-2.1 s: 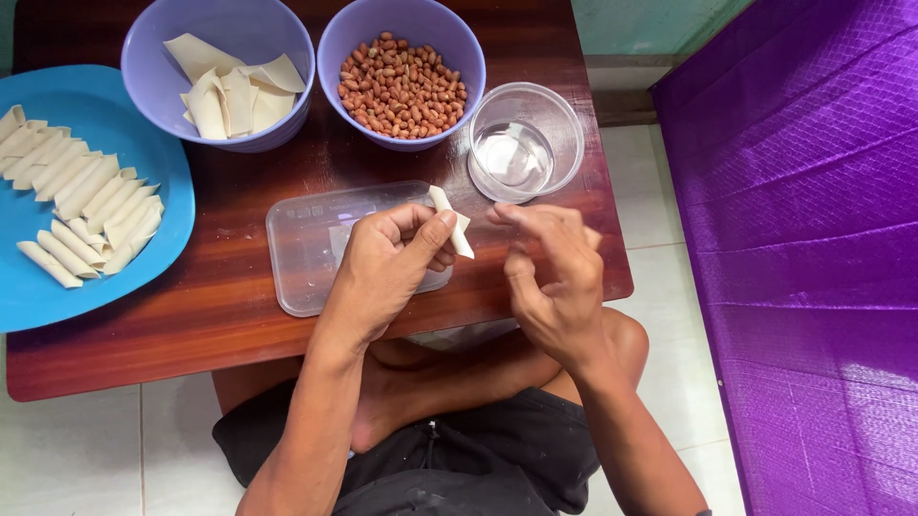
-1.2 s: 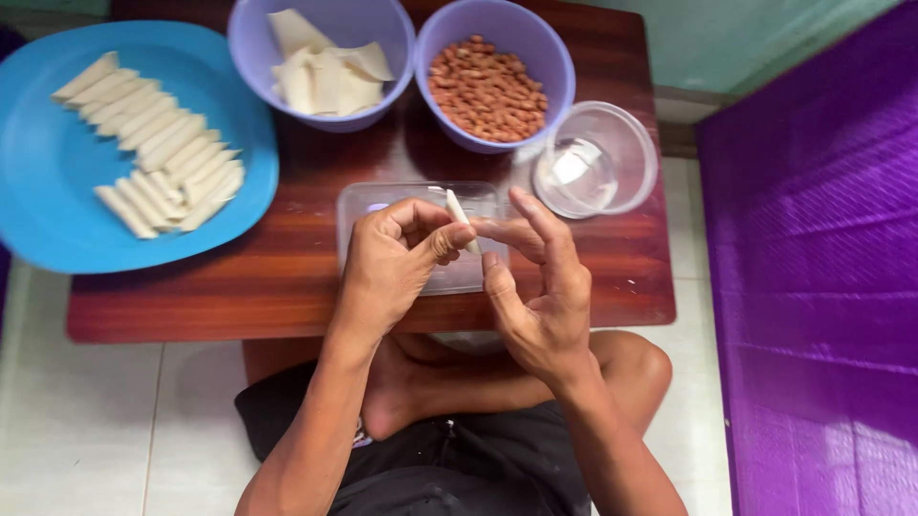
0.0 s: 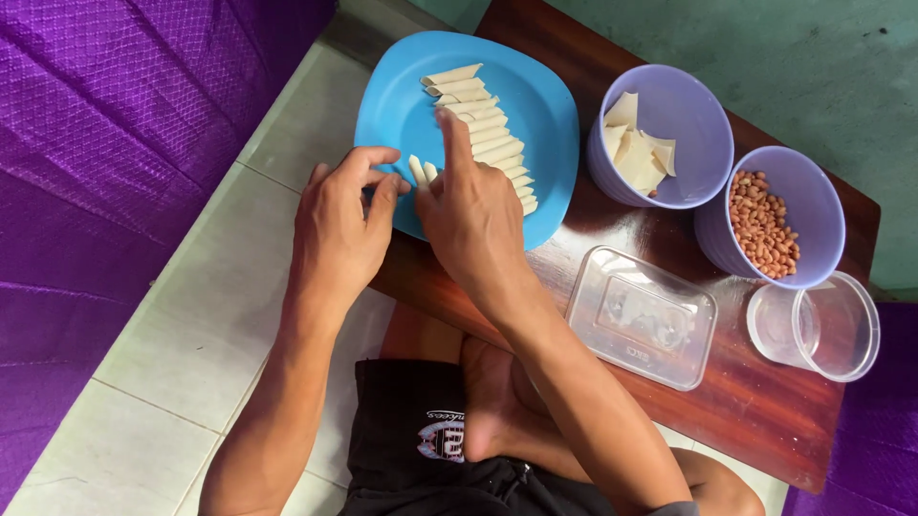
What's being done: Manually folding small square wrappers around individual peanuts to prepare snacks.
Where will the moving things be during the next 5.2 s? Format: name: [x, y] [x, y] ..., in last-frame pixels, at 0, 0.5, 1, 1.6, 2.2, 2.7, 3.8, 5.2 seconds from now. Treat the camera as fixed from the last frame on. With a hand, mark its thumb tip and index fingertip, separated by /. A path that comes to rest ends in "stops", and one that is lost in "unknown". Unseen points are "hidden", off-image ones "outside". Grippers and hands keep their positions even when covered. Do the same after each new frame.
rolled wrapper tube: [419, 175] [423, 190] [431, 190] stops
left hand: [390, 180]/[398, 162] [406, 178]/[411, 163] [417, 177]/[419, 162] [420, 166]/[429, 150] [636, 319]/[653, 305] [646, 354]/[640, 287] [644, 356]/[634, 284] [704, 303]/[727, 300]
right hand: [433, 193]/[442, 119] [469, 186]/[485, 130] [480, 189]/[489, 142] [501, 184]/[510, 140] [674, 317]/[689, 325] [727, 344]/[735, 324] [810, 372]/[751, 395] [789, 332]/[755, 278]

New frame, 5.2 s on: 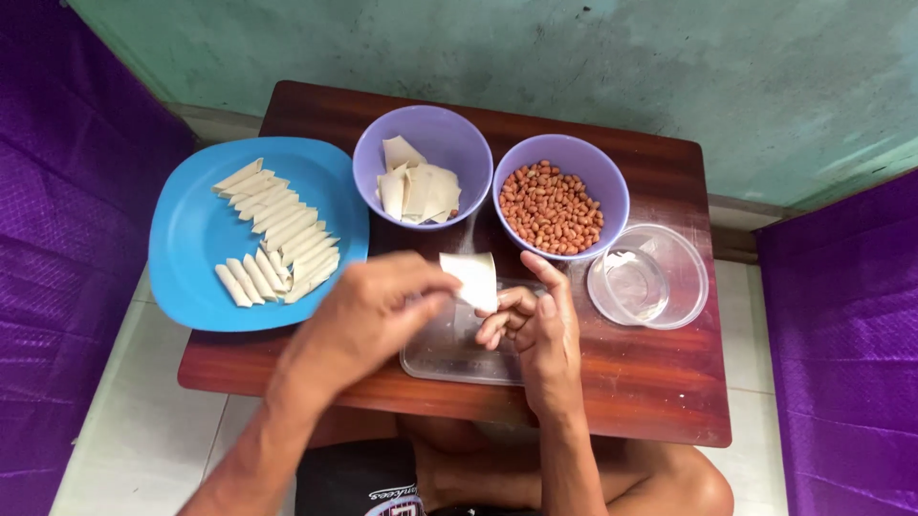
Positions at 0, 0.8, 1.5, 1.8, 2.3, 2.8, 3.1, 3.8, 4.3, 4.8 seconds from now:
flat square wrapper: [470, 280] [515, 331] [522, 334] [518, 329] [508, 353] [513, 344] [506, 348] [504, 348] [494, 328] [489, 336]
left hand: [444, 300]/[462, 290] [516, 331]/[508, 344] [524, 341]/[509, 364] [508, 322]/[497, 362] [503, 333]/[487, 379] [494, 326]/[491, 350] [502, 321]/[492, 350] [499, 306]/[483, 368] [466, 298]/[467, 349] [505, 317]/[490, 347]
right hand: [547, 297]/[527, 255] [545, 313]/[566, 282] [559, 315]/[576, 282] [552, 319]/[568, 285] [544, 320]/[562, 285] [521, 324]/[551, 283] [533, 324]/[552, 284] [542, 324]/[560, 288] [511, 327]/[555, 281] [523, 321]/[550, 278]

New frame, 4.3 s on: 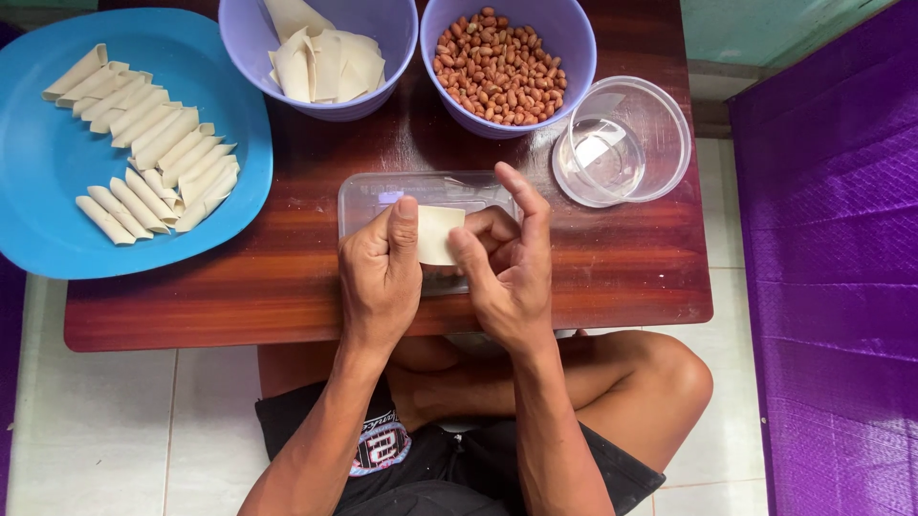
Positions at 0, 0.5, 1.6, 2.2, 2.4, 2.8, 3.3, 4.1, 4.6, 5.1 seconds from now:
flat square wrapper: [438, 235] [431, 246] [427, 243] [408, 228] [393, 230] [431, 221] [436, 250] [430, 242] [444, 211] [452, 226]
left hand: [395, 202]/[410, 265] [445, 218]/[434, 258] [418, 213]/[424, 262] [389, 216]/[403, 263] [360, 192]/[375, 253] [394, 181]/[413, 237] [437, 195]/[424, 243] [414, 192]/[423, 172] [441, 209]/[427, 155] [437, 216]/[423, 153]
right hand: [458, 232]/[505, 167] [472, 222]/[498, 165] [457, 230]/[504, 164] [470, 216]/[493, 161] [475, 205]/[492, 157] [462, 215]/[512, 151] [470, 216]/[492, 160] [473, 226]/[492, 172] [482, 217]/[534, 166] [479, 226]/[565, 164]

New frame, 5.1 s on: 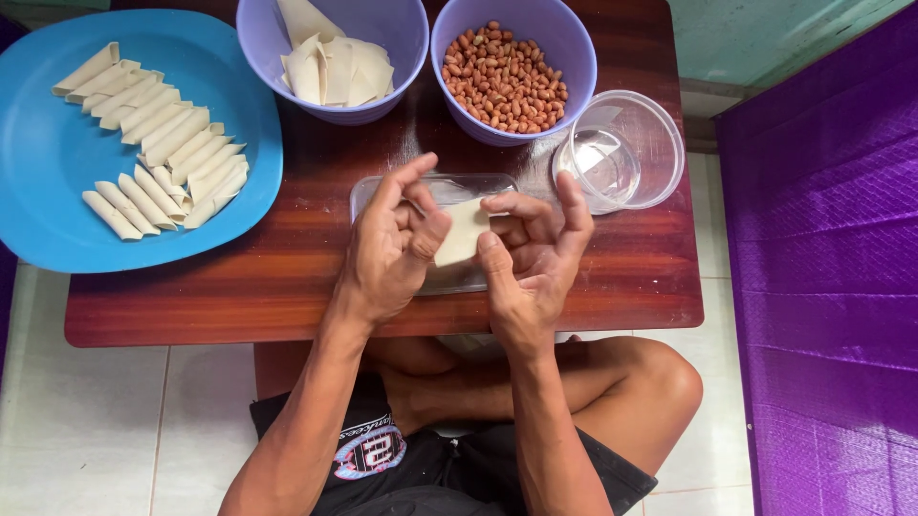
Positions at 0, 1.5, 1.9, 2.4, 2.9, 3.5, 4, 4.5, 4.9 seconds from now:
left hand: [447, 222]/[433, 161] [435, 210]/[465, 197] [454, 222]/[466, 200] [442, 210]/[458, 201] [448, 215]/[459, 199] [456, 224]/[458, 218] [463, 219]/[466, 208] [457, 220]/[461, 201] [470, 222]/[475, 206]
right hand: [487, 233]/[571, 175] [489, 221]/[535, 172] [485, 220]/[540, 169] [463, 230]/[526, 173] [482, 226]/[539, 176] [491, 220]/[550, 175] [469, 227]/[531, 173] [479, 225]/[545, 172] [484, 221]/[554, 172]

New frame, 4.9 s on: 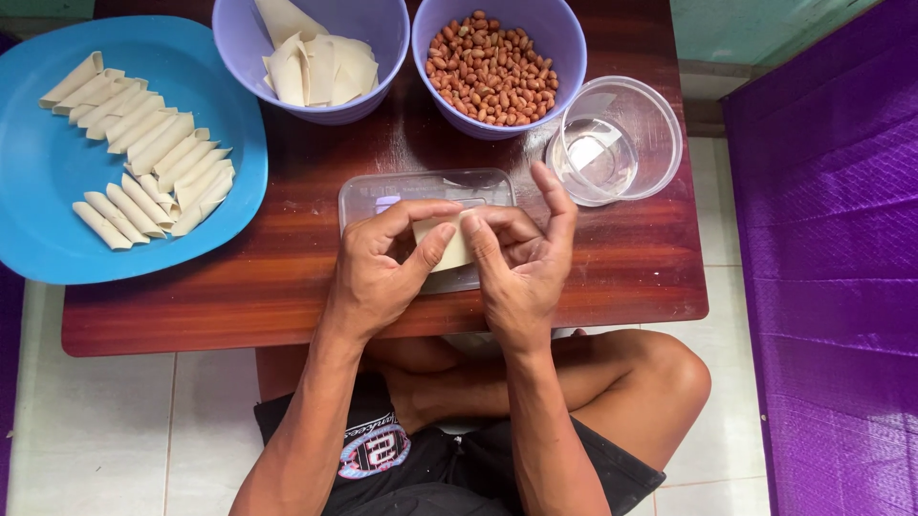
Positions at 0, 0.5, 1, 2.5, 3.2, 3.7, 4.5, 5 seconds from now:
flat square wrapper: [445, 241] [454, 238] [440, 238] [419, 237] [421, 230] [407, 230] [409, 232] [420, 238]
left hand: [456, 223]/[460, 205] [445, 220]/[449, 208] [440, 213]/[445, 202] [395, 207]/[405, 199] [417, 220]/[427, 207] [400, 213]/[417, 210] [416, 229]/[408, 205] [408, 222]/[419, 213]
right hand: [471, 220]/[543, 166] [478, 217]/[546, 168] [477, 220]/[525, 166] [480, 222]/[507, 282] [424, 222]/[468, 174] [424, 225]/[463, 178] [439, 238]/[491, 175] [443, 235]/[498, 174]

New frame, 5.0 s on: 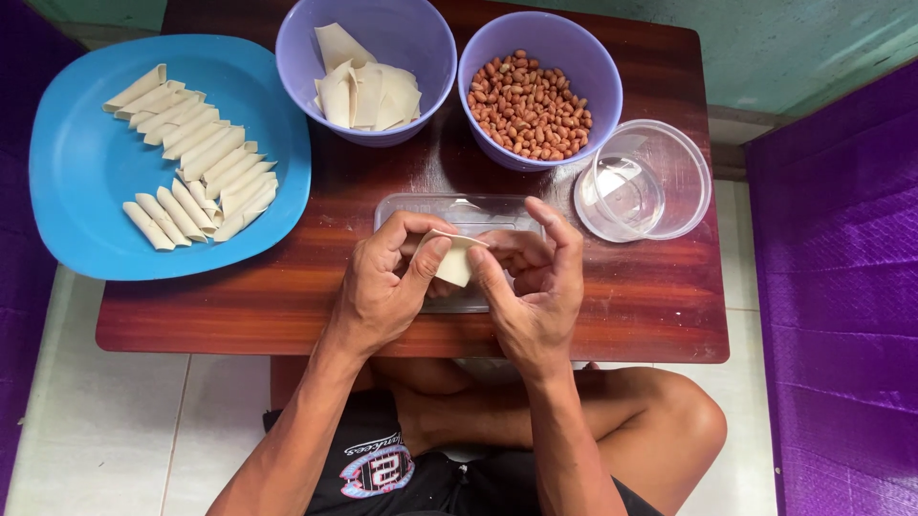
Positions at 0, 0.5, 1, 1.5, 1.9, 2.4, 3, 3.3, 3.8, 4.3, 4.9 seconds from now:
flat square wrapper: [455, 257] [460, 258] [463, 264] [453, 261] [453, 256] [447, 256] [451, 255] [452, 252] [450, 245] [450, 244] [459, 239]
left hand: [445, 240]/[456, 233] [446, 243]/[454, 256] [455, 254]/[458, 250] [452, 244]/[460, 246] [449, 243]/[450, 232] [442, 242]/[458, 227] [466, 260]/[462, 206] [459, 255]/[460, 200] [457, 261]/[453, 197] [458, 263]/[452, 196] [461, 250]/[458, 187]
right hand: [477, 255]/[535, 201] [481, 256]/[537, 204] [483, 255]/[534, 205] [471, 259]/[522, 208] [461, 265]/[522, 202] [462, 266]/[518, 201] [482, 252]/[529, 198] stops

